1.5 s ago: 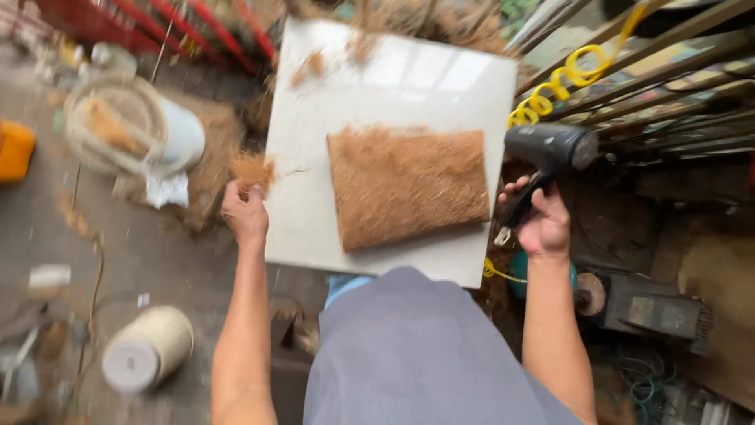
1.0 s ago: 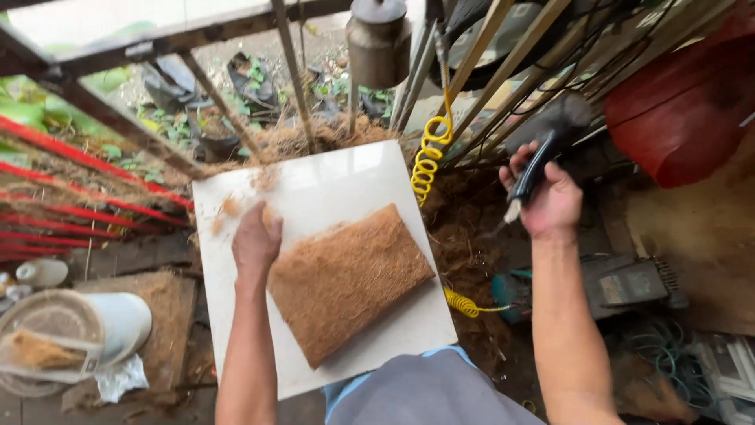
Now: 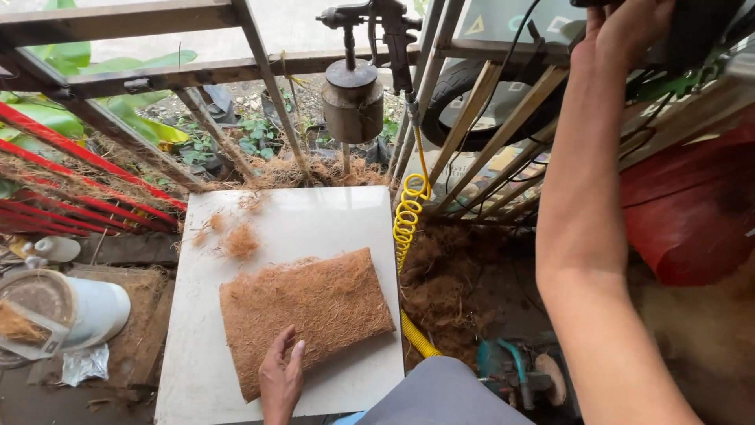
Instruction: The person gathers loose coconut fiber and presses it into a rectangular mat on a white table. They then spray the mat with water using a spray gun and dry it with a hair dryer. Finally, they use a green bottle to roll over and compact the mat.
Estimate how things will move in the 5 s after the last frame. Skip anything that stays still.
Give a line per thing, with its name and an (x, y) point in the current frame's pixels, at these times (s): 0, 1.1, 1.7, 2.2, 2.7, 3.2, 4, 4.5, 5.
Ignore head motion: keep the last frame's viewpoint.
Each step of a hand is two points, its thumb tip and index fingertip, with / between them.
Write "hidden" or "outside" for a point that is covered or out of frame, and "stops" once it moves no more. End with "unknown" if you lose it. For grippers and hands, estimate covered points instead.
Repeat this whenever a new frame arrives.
coconut fiber mat: (307, 319) (307, 319) (307, 319) (307, 319) (307, 319) (307, 319) (307, 319) (307, 319) (308, 297)
green glass bottle: hidden hidden hidden outside outside outside outside (249, 287) (393, 244)
left hand: (302, 343)/(292, 325) (320, 424)/(312, 414) outside outside outside outside outside outside (257, 300)/(249, 284)

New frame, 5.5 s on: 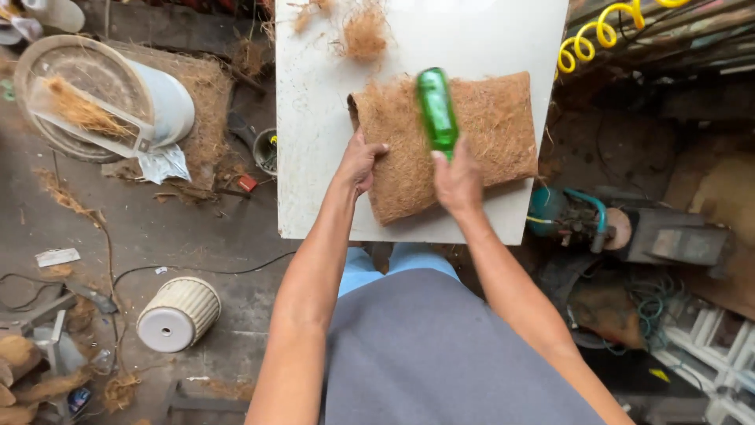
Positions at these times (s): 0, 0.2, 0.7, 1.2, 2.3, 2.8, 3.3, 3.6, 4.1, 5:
coconut fiber mat: (446, 144) (446, 140) (430, 144) (446, 141) (442, 176) (431, 179) (442, 145) (411, 149) (400, 151) (402, 146)
green glass bottle: (438, 112) (384, 120) (482, 79) (339, 149) (342, 63) (420, 51) (509, 38) (570, 30) (429, 119) (377, 126)
loose coconut fiber tuft: (363, 34) (363, 34) (363, 34) (363, 34) (375, 137) (354, 75) hidden hidden hidden hidden
left hand: (388, 145)/(375, 114) (386, 152)/(378, 122) (378, 133)/(370, 97) (387, 166)/(383, 134) (386, 223)/(397, 188) (382, 231)/(395, 189) (368, 193)/(374, 157) (351, 164)/(342, 135) (334, 155)/(320, 128) (330, 159)/(320, 135)
right hand: (439, 151)/(458, 128) (391, 162)/(411, 131) (475, 114)/(499, 95) (373, 181)/(375, 141) (378, 133)/(375, 109) (379, 30)/(376, 5) unknown

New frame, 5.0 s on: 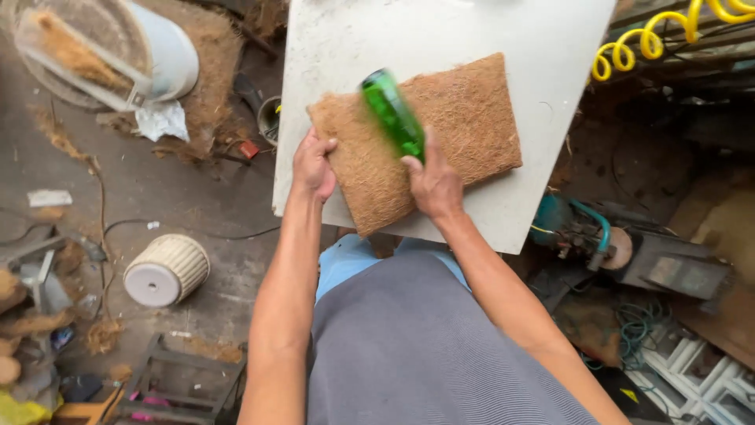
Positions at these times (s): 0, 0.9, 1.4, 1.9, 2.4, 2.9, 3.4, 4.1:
coconut fiber mat: (415, 139) (417, 138) (429, 140) (452, 194) (449, 174) (406, 161) (393, 157) (398, 157)
green glass bottle: (393, 114) (351, 128) (512, 57) (432, 152) (418, 174) (444, 138) (497, 128) (468, 160)
left hand: (338, 141)/(331, 113) (273, 126)/(325, 110) (359, 166)/(353, 127) (373, 206)/(382, 184) (363, 184)/(363, 157) (330, 153)/(321, 132) (319, 128)/(311, 115) (323, 128)/(315, 115)
right hand: (400, 160)/(424, 126) (377, 168)/(386, 127) (513, 116)/(518, 118) (465, 193)/(469, 170) (439, 227)/(467, 190) (459, 181)/(476, 162) (492, 170)/(515, 157) (474, 195)/(488, 189)

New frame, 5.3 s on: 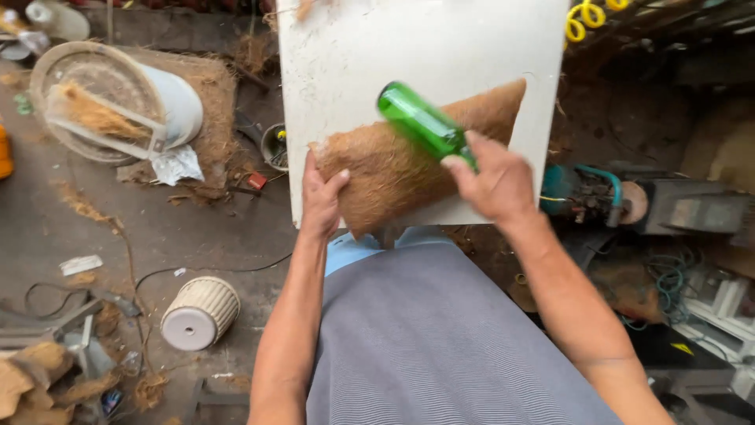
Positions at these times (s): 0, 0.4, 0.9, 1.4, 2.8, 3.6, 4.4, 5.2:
coconut fiber mat: (413, 159) (398, 153) (403, 141) (417, 143) (383, 121) (336, 136) (368, 171) (398, 173)
green glass bottle: (425, 124) (445, 141) (458, 142) (377, 148) (546, 140) (553, 173) (599, 204) (599, 204)
left hand: (354, 169)/(333, 137) (344, 182)/(346, 162) (340, 180)/(344, 180) (344, 177)/(342, 180) (360, 185)/(333, 224) (320, 179)/(300, 185) (298, 191)/(281, 175) (327, 191)/(316, 173)
right hand: (451, 158)/(471, 135) (473, 197)/(492, 164) (471, 200)/(484, 176) (413, 203)/(435, 168) (561, 142)/(568, 123) (547, 152)/(555, 139) (484, 159)/(474, 152) (506, 150)/(500, 160)

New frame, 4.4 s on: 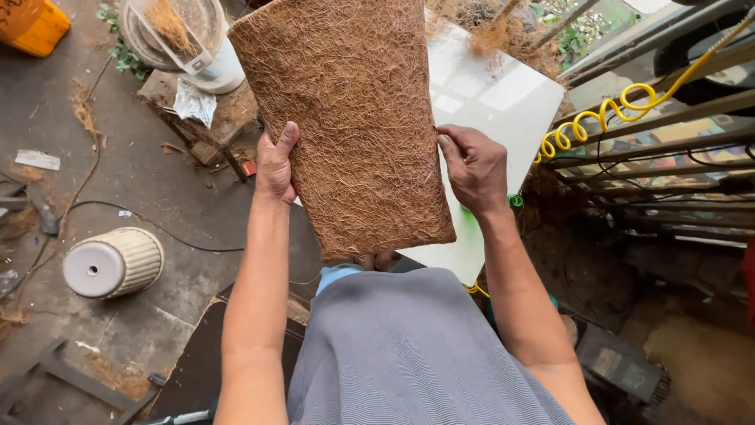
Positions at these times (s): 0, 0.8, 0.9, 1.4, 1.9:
coconut fiber mat: (352, 124) (374, 131) (368, 126) (384, 138) (459, 150)
left hand: (288, 124)/(281, 112) (312, 124)/(310, 114) (310, 124)/(309, 115) (317, 133)/(317, 121) (384, 150)/(367, 126)
right hand: (441, 136)/(436, 130) (460, 138)/(453, 146) (462, 134)/(452, 141) (479, 137)/(469, 136) (548, 136)/(522, 118)

